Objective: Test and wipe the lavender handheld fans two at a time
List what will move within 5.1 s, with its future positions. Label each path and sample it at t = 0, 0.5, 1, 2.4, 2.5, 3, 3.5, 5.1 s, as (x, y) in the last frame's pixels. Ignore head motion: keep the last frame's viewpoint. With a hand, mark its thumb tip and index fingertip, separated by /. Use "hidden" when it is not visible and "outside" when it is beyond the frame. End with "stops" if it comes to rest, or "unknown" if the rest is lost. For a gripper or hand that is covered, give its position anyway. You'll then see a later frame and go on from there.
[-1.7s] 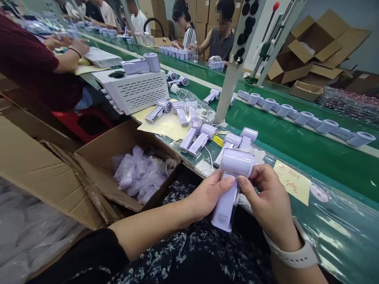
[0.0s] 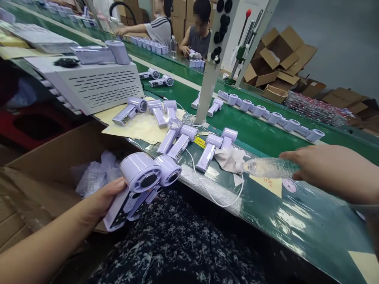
lavender handheld fan: (130, 188) (97, 180) (86, 187) (199, 240) (185, 241) (142, 217) hidden hidden
lavender handheld fan: (158, 181) (141, 171) (127, 172) hidden hidden (189, 198) (210, 168) (221, 169)
clear plastic water bottle: (269, 167) (240, 89) (187, 95) stops
off-white wiping cloth: (230, 160) (230, 160) (230, 160) (222, 217) (215, 223) (226, 165) stops
white charging cable: (221, 205) (221, 205) (221, 205) (221, 205) (221, 205) (221, 205) (230, 227) (236, 213)
left hand: (130, 180)/(148, 183) (121, 174)/(145, 176) (116, 185)/(131, 185) (228, 232)/(228, 201) (223, 229)/(222, 201) (194, 195)/(200, 187) (170, 159)/(200, 166) (186, 163)/(202, 162)
right hand: (289, 163)/(288, 153) (224, 113)/(234, 95) unknown

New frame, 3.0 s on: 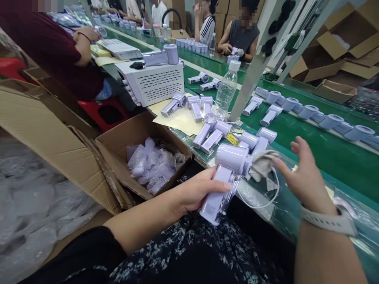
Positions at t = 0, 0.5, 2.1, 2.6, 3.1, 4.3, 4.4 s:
lavender handheld fan: (221, 178) (231, 156) (242, 165) (246, 165) (252, 175) (247, 172) (247, 174)
lavender handheld fan: (237, 181) (256, 155) (263, 159) (315, 194) (285, 193) stops
off-white wiping cloth: (262, 164) (271, 167) stops
white charging cable: (256, 207) (267, 231) (271, 214) (229, 155) stops
left hand: (235, 183)/(235, 178) (221, 144)/(240, 158) (234, 150)/(243, 154) (255, 187)/(253, 163) (263, 199)/(256, 178) (258, 184)/(251, 175) (258, 184)/(251, 175)
right hand: (281, 156)/(294, 141) (275, 188)/(270, 186) (292, 187)/(287, 176) (311, 204)/(292, 187) (278, 202)/(275, 184) (283, 197)/(270, 189) (284, 198)/(271, 190)

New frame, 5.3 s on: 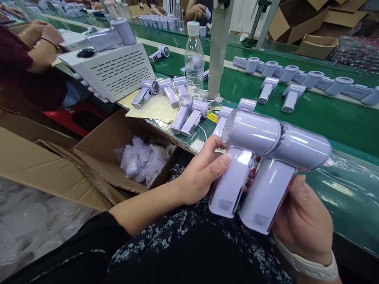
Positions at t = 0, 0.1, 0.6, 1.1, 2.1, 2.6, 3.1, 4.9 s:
lavender handheld fan: (238, 162) (241, 156) (239, 160) (243, 166) (228, 198) (214, 181) (214, 186) hidden
lavender handheld fan: (281, 174) (279, 164) (282, 175) (274, 172) hidden hidden (360, 200) hidden
lavender handheld fan: (267, 89) (267, 89) (267, 89) (267, 89) (267, 89) (267, 89) (267, 89) (294, 99)
lavender handheld fan: (292, 96) (292, 96) (292, 96) (292, 96) (292, 96) (292, 96) (292, 96) (319, 97)
left hand: (234, 153)/(232, 148) (239, 158)/(236, 148) (240, 158)/(244, 163) (245, 179)/(233, 159) (235, 189)/(234, 188) (230, 140)/(211, 105) (242, 156)/(217, 115) (221, 137)/(224, 139)
right hand: (291, 167)/(267, 162) (290, 163)/(270, 162) (295, 164)/(273, 174) (280, 162)/(277, 153) unknown

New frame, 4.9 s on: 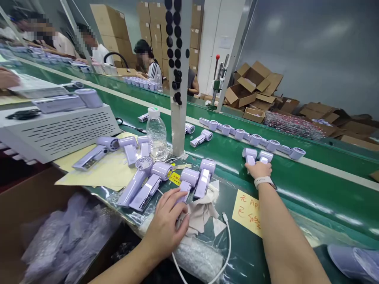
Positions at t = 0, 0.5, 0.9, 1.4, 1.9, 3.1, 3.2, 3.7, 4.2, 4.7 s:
lavender handheld fan: (250, 157) (168, 225) outside outside outside (136, 267) (139, 265) outside outside outside
lavender handheld fan: (265, 159) (194, 192) (188, 269) (156, 254) (147, 252) outside (222, 281) outside outside outside
white charging cable: (224, 264) (224, 264) (218, 273) outside outside outside stops
left hand: (184, 212)/(187, 214) (156, 236)/(189, 200) (136, 243)/(177, 263) outside/(141, 270) (37, 273)/(131, 272) unknown
right hand: (245, 158)/(249, 156) (170, 261)/(184, 218) (225, 210)/(233, 222) outside outside outside/(195, 282) outside/(207, 271) outside outside outside

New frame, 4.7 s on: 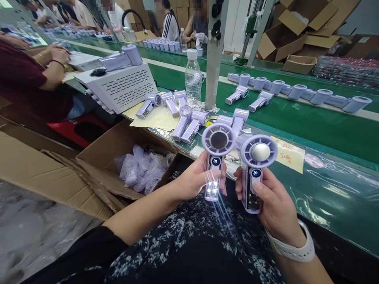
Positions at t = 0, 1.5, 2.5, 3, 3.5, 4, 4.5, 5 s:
lavender handheld fan: (216, 160) (221, 162) (213, 168) (181, 178) (188, 175) (199, 183) (199, 186) (202, 193)
lavender handheld fan: (255, 170) (256, 172) (252, 172) (205, 185) (213, 181) (225, 193) (226, 192) (229, 204)
off-white wiping cloth: (233, 148) (233, 148) (233, 148) (233, 148) (263, 140) (248, 176) (254, 172) (251, 184)
left hand: (225, 169)/(221, 160) (224, 160)/(217, 158) (197, 149)/(226, 170) (170, 159)/(191, 180) (179, 152)/(199, 176) (188, 158)/(211, 187) (188, 163)/(210, 190) (197, 165)/(215, 197)
right hand: (251, 175)/(240, 169) (268, 163)/(244, 168) (246, 183)/(248, 167) (239, 151)/(242, 157) (276, 129)/(280, 129) (242, 173)/(235, 156) (248, 162)/(239, 158) (246, 176)/(228, 161)

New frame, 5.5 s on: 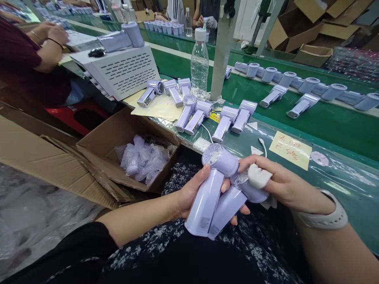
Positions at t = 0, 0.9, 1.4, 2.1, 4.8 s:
lavender handheld fan: (210, 188) (199, 186) (200, 179) (206, 157) (232, 164)
lavender handheld fan: (234, 201) (229, 192) (231, 187) hidden (275, 192)
off-white wiping cloth: (261, 181) (262, 188) (263, 170) (258, 135) (258, 135)
left hand: (206, 162)/(222, 193) (189, 160)/(210, 188) (190, 152)/(211, 182) (203, 146)/(220, 162) (251, 148)/(226, 128)
right hand: (247, 173)/(238, 172) (256, 188)/(260, 150) (264, 151)/(261, 144) unknown

